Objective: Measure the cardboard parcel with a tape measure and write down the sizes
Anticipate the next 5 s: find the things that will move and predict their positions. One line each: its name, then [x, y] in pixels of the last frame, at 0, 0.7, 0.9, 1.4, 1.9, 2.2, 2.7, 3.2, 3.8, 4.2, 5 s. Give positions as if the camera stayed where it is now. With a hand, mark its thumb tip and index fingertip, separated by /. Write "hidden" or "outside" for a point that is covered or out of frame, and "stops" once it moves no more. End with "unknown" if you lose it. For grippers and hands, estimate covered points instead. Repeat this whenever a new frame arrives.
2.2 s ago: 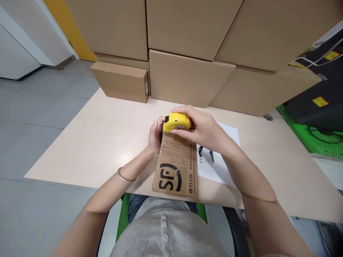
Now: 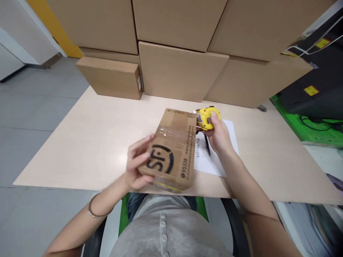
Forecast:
yellow tape measure: [208, 119] [201, 135] [180, 144] [179, 147] stops
black pen: [207, 145] [207, 145] [207, 145] [207, 145] [220, 131] [238, 151] [232, 148] [230, 147] [230, 147] [235, 149] [234, 149]
left hand: [158, 192]/[155, 167] [148, 132]/[156, 123] [149, 132]/[158, 127] [145, 132]/[150, 122] stops
right hand: [207, 111]/[197, 114] [197, 132]/[198, 134] [179, 136]/[180, 134] [210, 135]/[215, 147] [208, 144]/[209, 151] [205, 152]/[214, 158] [203, 151]/[214, 158] [204, 151]/[213, 158] [203, 152]/[214, 158] [207, 151]/[218, 159] [207, 152]/[217, 160]

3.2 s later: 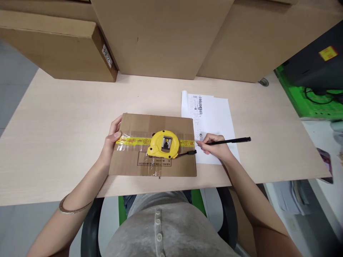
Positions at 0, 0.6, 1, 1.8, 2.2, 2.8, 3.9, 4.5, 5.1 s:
black pen: [226, 141] [227, 141] [233, 143] [231, 142] [230, 142] [231, 142] [229, 142] [206, 128] [192, 130]
left hand: [122, 131]/[125, 116] [122, 131]/[125, 116] [122, 132]/[125, 116] [122, 131]/[125, 116] [122, 131]/[125, 116] [121, 133]/[125, 116] [122, 133]/[124, 116] [123, 133]/[120, 110] [122, 137]/[133, 125]
right hand: [195, 142]/[206, 147] [195, 142]/[207, 147] [199, 142]/[211, 149] [199, 143]/[210, 149] [198, 143]/[209, 150] [198, 143]/[210, 150] [197, 144]/[208, 149] [198, 137]/[213, 147] [148, 162]/[155, 137]

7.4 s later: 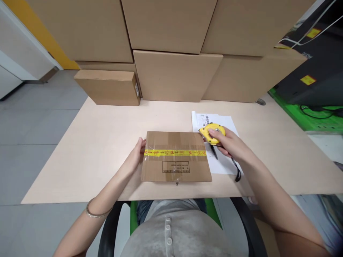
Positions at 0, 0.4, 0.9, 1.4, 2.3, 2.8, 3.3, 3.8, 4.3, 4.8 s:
SF cardboard parcel with yellow tape: [176, 157] [177, 148] [181, 157] [181, 155] [177, 155] [185, 162] [185, 163] [199, 160] [197, 160] [190, 163]
yellow tape measure: [230, 158] [232, 161] [165, 137] [210, 143] [191, 153] [197, 130] [177, 125] [218, 124] [217, 122] [218, 129]
left hand: [141, 137]/[157, 141] [140, 151]/[142, 130] [129, 142]/[151, 138] [142, 147]/[150, 141] [139, 158]/[149, 148] [164, 210]/[175, 184] [158, 120]/[171, 122] [173, 132]/[175, 125] [175, 130]/[182, 127] [174, 129]/[180, 126]

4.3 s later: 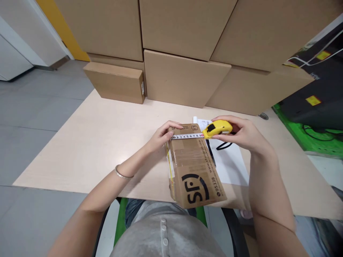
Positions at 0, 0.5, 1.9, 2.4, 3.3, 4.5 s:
SF cardboard parcel with yellow tape: [193, 165] [185, 166] [186, 163] [182, 166] [174, 155] [175, 154]
yellow tape measure: [218, 129] [218, 136] [208, 123] [224, 139] [187, 132] [184, 147]
black pen: [211, 152] [211, 152] [211, 152] hidden hidden [215, 144]
left hand: [175, 132]/[182, 130] [173, 131]/[181, 128] [176, 222]/[188, 208] [141, 141]/[154, 130] [157, 131]/[161, 132] [156, 132]/[156, 131]
right hand: [212, 137]/[210, 124] [210, 144]/[211, 129] [211, 115]/[203, 124] [220, 133]/[224, 139] [187, 131]/[186, 127] [209, 152]/[209, 160]

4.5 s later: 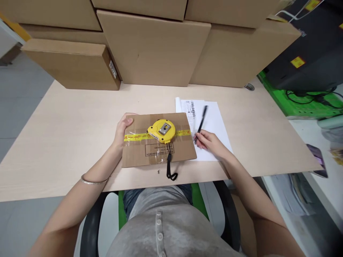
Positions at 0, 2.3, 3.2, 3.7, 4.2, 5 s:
yellow tape measure: [162, 131] [162, 131] [162, 131] [162, 131] [149, 134] [140, 135]
black pen: [202, 124] [219, 139] [220, 127] [196, 127] [182, 124] [182, 124]
left hand: [133, 119]/[135, 119] [134, 118]/[137, 118] [134, 118]/[136, 118] [125, 128]/[133, 115] [116, 126]/[139, 126] [128, 138]/[140, 127]
right hand: [194, 133]/[196, 140] [193, 144]/[202, 147] [198, 134]/[206, 141] [195, 129]/[202, 138] [148, 145]/[150, 125] [142, 143]/[132, 128]

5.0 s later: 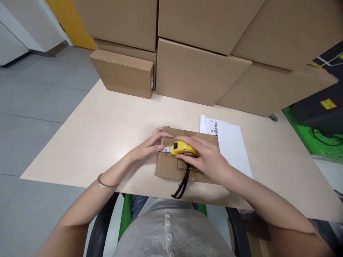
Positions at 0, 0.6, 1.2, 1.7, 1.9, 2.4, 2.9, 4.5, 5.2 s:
SF cardboard parcel with yellow tape: [186, 157] [190, 155] [188, 157] [188, 155] [189, 157] [198, 147] [197, 156] [192, 151] [201, 159]
yellow tape measure: [184, 148] [238, 157] [180, 150] [242, 141] [241, 150] [274, 167] [171, 136] [195, 151] [239, 131]
left hand: [163, 146]/[172, 138] [163, 148]/[172, 137] [160, 146]/[170, 137] [154, 128]/[166, 129] [158, 126]/[172, 133] [167, 149]/[169, 128] [158, 129]/[165, 131] [146, 145]/[167, 136] [174, 171]/[182, 144]
right hand: [179, 155]/[173, 139] [231, 162]/[230, 149] [174, 157]/[173, 148] [240, 133]/[230, 139] [241, 143]/[235, 156] [265, 166]/[263, 157] [164, 145]/[168, 136] [188, 158]/[191, 141] [229, 130]/[232, 125]

